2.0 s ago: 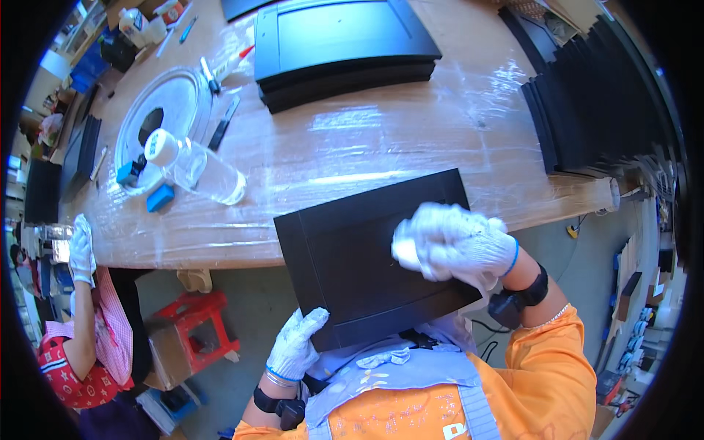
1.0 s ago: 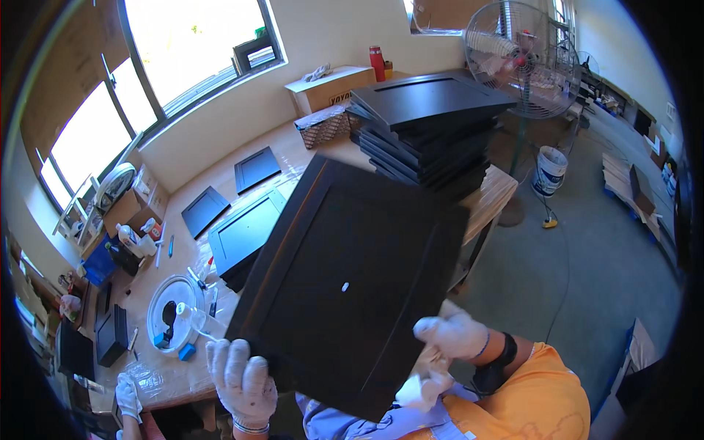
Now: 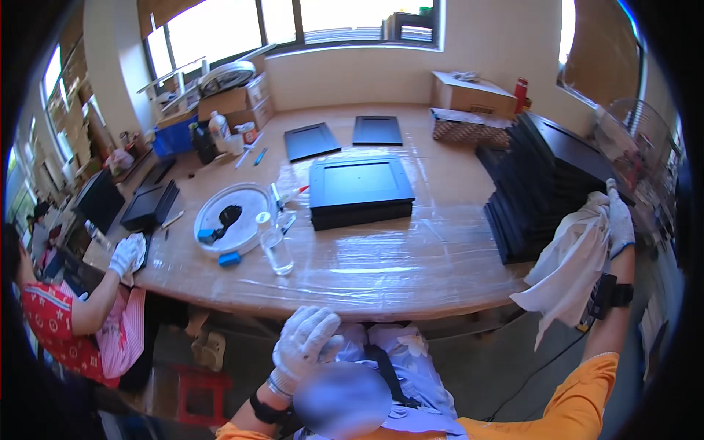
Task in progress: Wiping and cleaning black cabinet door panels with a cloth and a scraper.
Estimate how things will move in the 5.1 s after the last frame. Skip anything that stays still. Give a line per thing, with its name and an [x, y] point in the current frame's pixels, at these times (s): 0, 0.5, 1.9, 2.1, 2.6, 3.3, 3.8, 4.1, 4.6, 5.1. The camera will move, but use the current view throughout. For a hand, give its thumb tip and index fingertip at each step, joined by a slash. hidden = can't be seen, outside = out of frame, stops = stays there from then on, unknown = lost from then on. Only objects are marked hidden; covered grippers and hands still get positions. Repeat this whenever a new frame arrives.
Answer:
black cabinet door panel: [574, 152] [557, 152] stops
white cloth: [570, 264] [540, 257] hidden hidden hidden [382, 253] stops
small glue bottle with red tip: [292, 196] [292, 196] [291, 200] [286, 194] [281, 189] stops
left hand: [337, 338]/[333, 319] [343, 333]/[340, 312] [266, 284]/[262, 284] [266, 285]/[262, 283] [267, 285]/[264, 283] [272, 280]/[268, 283] [273, 278]/[269, 281] [274, 277]/[270, 280] [275, 275]/[272, 278] [275, 273]/[273, 275]
right hand: [608, 180]/[597, 202] [590, 184]/[586, 207] [304, 198]/[304, 195] [292, 188]/[293, 188] [285, 180]/[280, 181] [361, 187]/[353, 171] [382, 193]/[379, 183] [383, 193]/[379, 183] [387, 204]/[375, 182] [400, 214]/[387, 190]

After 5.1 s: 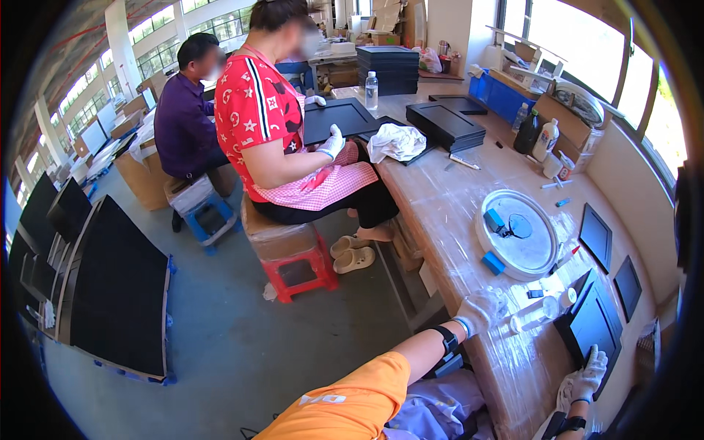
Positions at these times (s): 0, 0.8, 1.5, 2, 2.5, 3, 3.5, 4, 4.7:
black cabinet door panel: [595, 328] outside [519, 431] [519, 425] [520, 416] [517, 405] stops
white cloth: [562, 405] [562, 405] [562, 405] [552, 421] hidden outside stops
clear plastic bottle with white cap: [542, 312] [542, 312] [542, 312] [542, 312] [542, 312] [542, 312] [538, 334] [541, 358] [518, 329]
left hand: [504, 310]/[499, 308] [506, 340]/[506, 334] [491, 393]/[490, 387] [488, 383]/[487, 383] [495, 377]/[494, 379] [514, 330]/[518, 294] [520, 340]/[544, 307] [536, 347]/[554, 349] [505, 325]/[535, 321]
right hand: [580, 373]/[597, 348] outside [575, 425]/[592, 419] [550, 390]/[570, 371] unknown

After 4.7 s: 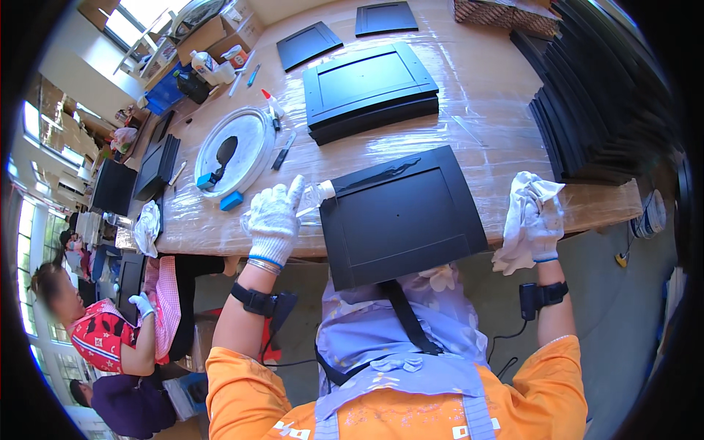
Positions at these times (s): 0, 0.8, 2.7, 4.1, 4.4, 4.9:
white cloth: [523, 218] [521, 222] [419, 190] [445, 196] [463, 257] [469, 269]
clear plastic bottle with white cap: [295, 202] [265, 183] stops
left hand: [290, 212]/[299, 177] [290, 194]/[250, 189] [340, 227]/[332, 219] [335, 224]/[330, 222] [331, 222]/[327, 221] [348, 205]/[339, 180]
right hand: [529, 199]/[533, 187] [527, 197]/[530, 189] [394, 160]/[400, 161] [424, 144]/[428, 120] [468, 242]/[468, 230] [467, 270]/[465, 258]

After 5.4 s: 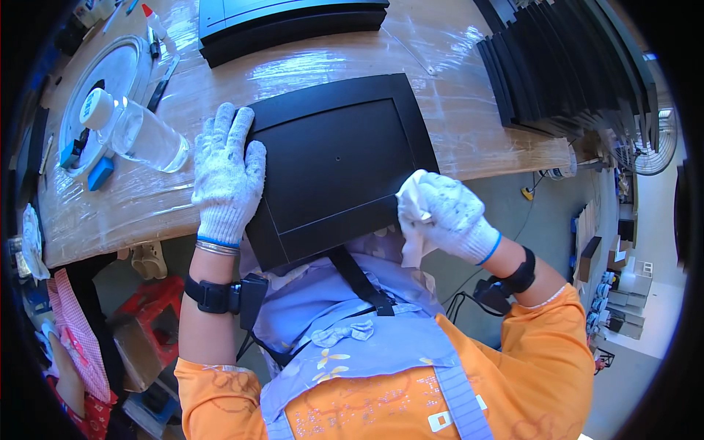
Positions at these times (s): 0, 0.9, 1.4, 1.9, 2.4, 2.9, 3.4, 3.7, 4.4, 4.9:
white cloth: [412, 214] [433, 214] [368, 221] [333, 225] [344, 226] [358, 223] [369, 223] [377, 225] [330, 238] [300, 242]
right hand: [417, 212]/[415, 192] [432, 202]/[433, 187] [375, 225]/[365, 203] [338, 236]/[344, 216] [341, 228]/[351, 206] [352, 226]/[361, 207] [363, 224]/[367, 205] [373, 226]/[371, 205] [327, 250]/[328, 226] [314, 254]/[317, 232]

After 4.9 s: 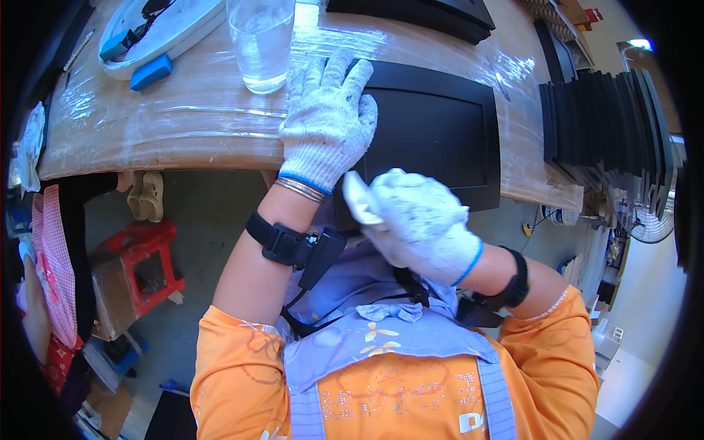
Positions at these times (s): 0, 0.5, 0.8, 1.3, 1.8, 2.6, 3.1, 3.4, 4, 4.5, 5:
white cloth: [366, 211] [407, 204] [398, 204] [340, 218] [413, 218] [467, 162] [460, 165] stops
left hand: [364, 97]/[363, 66] [362, 96]/[360, 67] [364, 96]/[361, 66] [364, 96]/[362, 66] [364, 97]/[362, 66] [365, 164]/[385, 138] [366, 231]/[394, 207] [369, 232]/[396, 208] [375, 239]/[403, 213] stops
right hand: [379, 227]/[387, 206] [410, 206]/[420, 195] [400, 206]/[410, 196] [352, 231]/[346, 206] [411, 210]/[415, 198] [456, 161]/[461, 145] [450, 169]/[461, 134] [454, 166]/[463, 133] [448, 167]/[459, 136] [449, 165]/[459, 136] [449, 166]/[455, 130]

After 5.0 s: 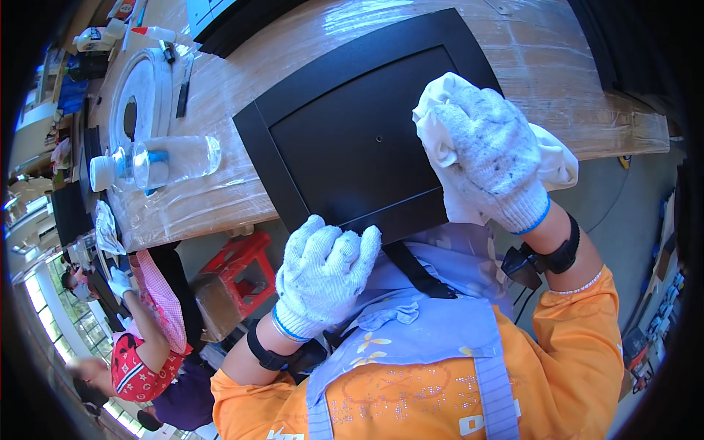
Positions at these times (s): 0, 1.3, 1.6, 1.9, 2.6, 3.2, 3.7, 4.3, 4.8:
left hand: [354, 262]/[375, 235] [382, 262]/[404, 229] [385, 261]/[406, 228] [387, 257]/[414, 229] [388, 228]/[408, 206] [350, 258]/[364, 240] [301, 239]/[302, 219] stops

